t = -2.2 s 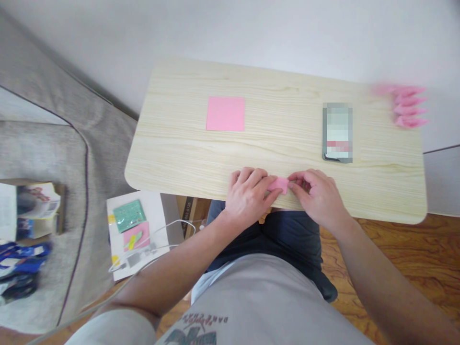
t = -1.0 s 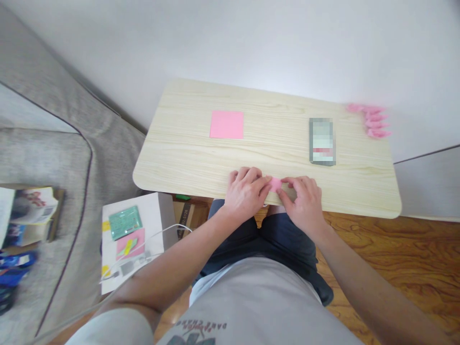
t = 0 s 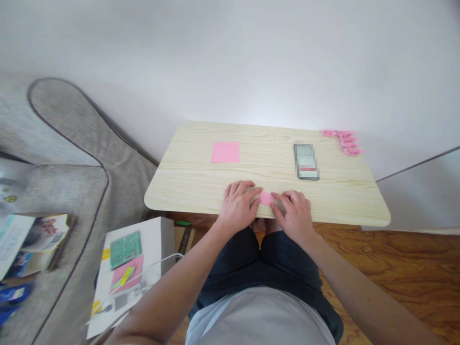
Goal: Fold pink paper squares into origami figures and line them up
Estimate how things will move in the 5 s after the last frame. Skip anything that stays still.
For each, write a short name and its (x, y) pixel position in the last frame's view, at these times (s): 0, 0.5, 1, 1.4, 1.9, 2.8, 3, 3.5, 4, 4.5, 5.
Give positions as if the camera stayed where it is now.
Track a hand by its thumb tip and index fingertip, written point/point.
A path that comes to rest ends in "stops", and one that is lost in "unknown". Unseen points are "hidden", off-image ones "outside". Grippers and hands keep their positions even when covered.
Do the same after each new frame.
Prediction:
left hand: (258, 199)/(263, 190) (262, 203)/(267, 192) (262, 200)/(272, 193) (265, 199)/(274, 193) (257, 201)/(263, 202) (261, 204)/(260, 206) (263, 203)/(260, 206) (262, 201)/(261, 204) (261, 201)/(260, 204) (261, 200)/(260, 204) (259, 203)/(263, 200)
right hand: (274, 205)/(273, 195) (275, 202)/(275, 192) (275, 203)/(273, 192) (278, 201)/(276, 195) (270, 208)/(267, 204) (271, 205)/(272, 205) (271, 205)/(273, 204) (272, 203)/(273, 204) (271, 204)/(273, 204) (271, 204)/(274, 204) (274, 204)/(271, 193)

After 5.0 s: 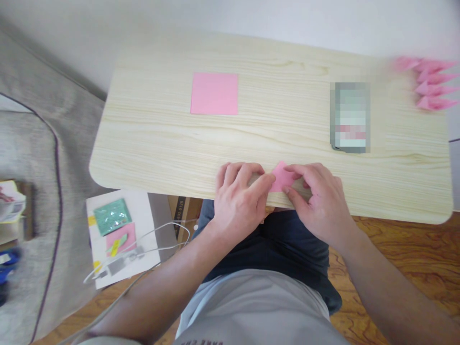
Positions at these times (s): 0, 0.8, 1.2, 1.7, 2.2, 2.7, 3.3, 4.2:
folded pink origami paper: (282, 176) (275, 164) (276, 178) (286, 184) (291, 184) (286, 186) (287, 187) (284, 195)
left hand: (267, 187)/(274, 182) (260, 181)/(269, 180) (262, 188)/(266, 178) (271, 191)/(272, 183) (271, 190)/(275, 185) (267, 187)/(275, 184) (275, 189)/(271, 183) (271, 190)/(279, 195)
right hand: (289, 188)/(287, 171) (292, 214)/(281, 198) (292, 177)/(287, 169) (299, 186)/(308, 184) (297, 192)/(311, 178) (298, 190)/(298, 187) (297, 194)/(298, 193) (296, 212)/(286, 200)

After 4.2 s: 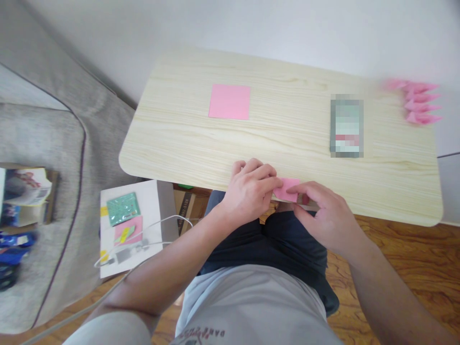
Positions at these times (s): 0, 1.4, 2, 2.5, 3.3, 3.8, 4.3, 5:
folded pink origami paper: (286, 189) (280, 184) (282, 183) (285, 184) (284, 186) (285, 191) (277, 194) (279, 192)
left hand: (275, 184)/(281, 189) (278, 191)/(278, 191) (279, 193)/(279, 191) (280, 193)/(278, 191) (278, 194)/(285, 191) (271, 191)/(285, 192) (274, 185)/(280, 192) (273, 198)/(276, 197)
right hand: (296, 205)/(288, 193) (287, 188)/(290, 192) (287, 188)/(291, 192) (288, 187)/(294, 185) (297, 192)/(294, 184) (288, 213)/(286, 204) (291, 202)/(287, 191) (293, 204)/(289, 199)

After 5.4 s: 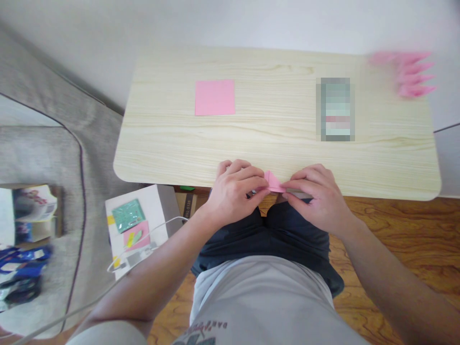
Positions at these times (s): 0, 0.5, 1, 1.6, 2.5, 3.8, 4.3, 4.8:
folded pink origami paper: (272, 182) (273, 182) (273, 182) (271, 182) (268, 182) (271, 187) (278, 170) (278, 166)
left hand: (268, 189)/(268, 189) (266, 186)/(268, 189) (266, 186)/(268, 188) (266, 181)/(263, 185) (252, 183)/(260, 182) (260, 194)/(266, 194) (275, 167)/(274, 166) (272, 161)/(268, 160)
right hand: (288, 192)/(283, 188) (287, 193)/(284, 189) (287, 188)/(286, 188) (285, 185)/(287, 188) (288, 187)/(277, 186) (286, 194)/(281, 192) (284, 166)/(282, 166) (288, 165)/(288, 157)

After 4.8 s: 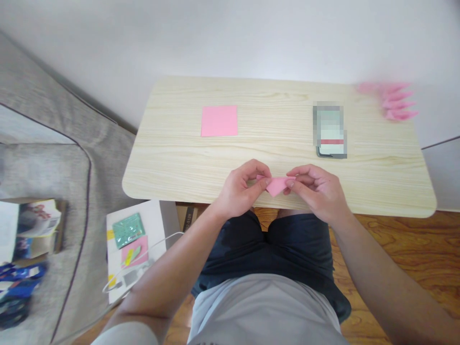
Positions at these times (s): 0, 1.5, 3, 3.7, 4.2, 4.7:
folded pink origami paper: (278, 185) (279, 185) (281, 186) (274, 157) (268, 110) (265, 113)
left hand: (273, 181)/(269, 179) (274, 190)/(272, 186) (273, 183)/(273, 180) (276, 154)/(272, 162) (268, 113)/(266, 121) (264, 113)/(263, 120)
right hand: (288, 184)/(288, 176) (290, 183)/(291, 180) (295, 184)/(289, 184) (278, 168)/(279, 171) (273, 109)/(273, 111) (270, 112)/(274, 115)

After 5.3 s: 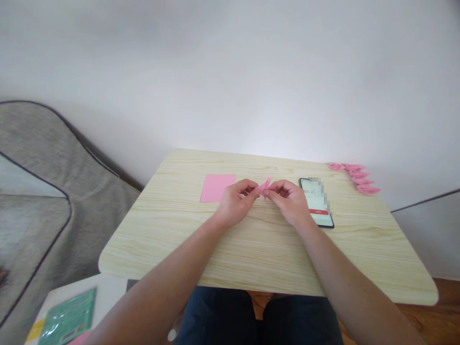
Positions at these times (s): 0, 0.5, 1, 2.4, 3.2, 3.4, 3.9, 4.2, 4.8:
left hand: (263, 189)/(261, 192) (262, 189)/(260, 190) (264, 189)/(261, 190) (262, 189)/(260, 189) (261, 189)/(261, 187) (259, 186)/(261, 183) (259, 185)/(260, 177) (261, 187)/(263, 180) (259, 185)/(258, 185)
right hand: (264, 191)/(268, 191) (265, 191)/(268, 188) (266, 190)/(270, 190) (268, 191)/(271, 189) (266, 193)/(265, 188) (265, 193)/(262, 186) (259, 204)/(255, 190) (257, 206)/(253, 188) (271, 190)/(272, 191)

